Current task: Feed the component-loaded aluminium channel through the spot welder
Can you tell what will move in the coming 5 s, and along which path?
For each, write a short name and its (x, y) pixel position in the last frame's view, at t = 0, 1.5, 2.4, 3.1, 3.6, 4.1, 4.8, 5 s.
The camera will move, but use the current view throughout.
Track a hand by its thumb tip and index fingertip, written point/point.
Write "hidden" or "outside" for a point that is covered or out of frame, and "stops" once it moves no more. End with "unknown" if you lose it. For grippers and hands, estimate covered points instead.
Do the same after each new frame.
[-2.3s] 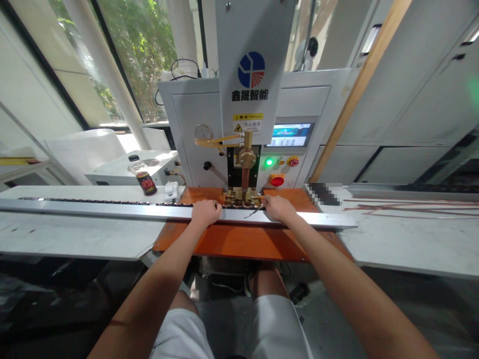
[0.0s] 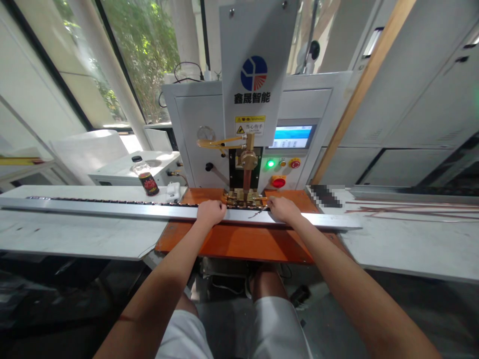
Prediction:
left hand: (223, 204)/(218, 210) (225, 202)/(219, 207) (225, 202)/(219, 207) (225, 202)/(219, 208) (217, 194)/(223, 200) (216, 199)/(213, 204) stops
right hand: (269, 203)/(269, 204) (268, 203)/(268, 206) (260, 193)/(260, 197) (254, 199)/(255, 202) stops

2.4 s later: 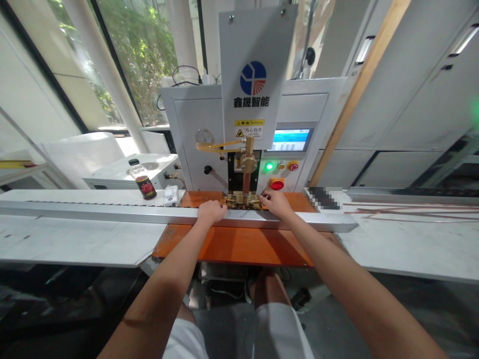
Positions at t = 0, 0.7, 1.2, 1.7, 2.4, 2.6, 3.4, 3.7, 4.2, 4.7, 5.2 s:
left hand: (224, 205)/(218, 211) (224, 205)/(218, 211) (216, 197)/(221, 203) (215, 202)/(211, 208) (215, 205)/(210, 211) stops
right hand: (259, 196)/(259, 200) (253, 202)/(254, 205) stops

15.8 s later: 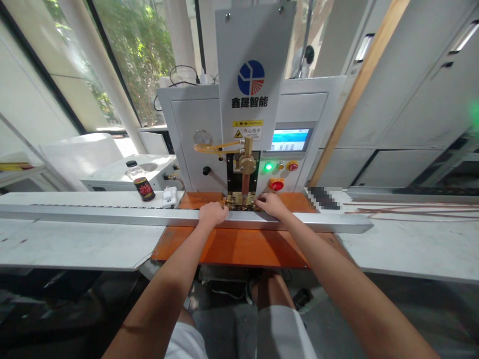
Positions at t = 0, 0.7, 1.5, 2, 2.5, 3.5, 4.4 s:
left hand: (225, 206)/(218, 212) (225, 206)/(218, 212) (225, 206)/(218, 211) (219, 197)/(217, 206) (214, 203)/(210, 209) stops

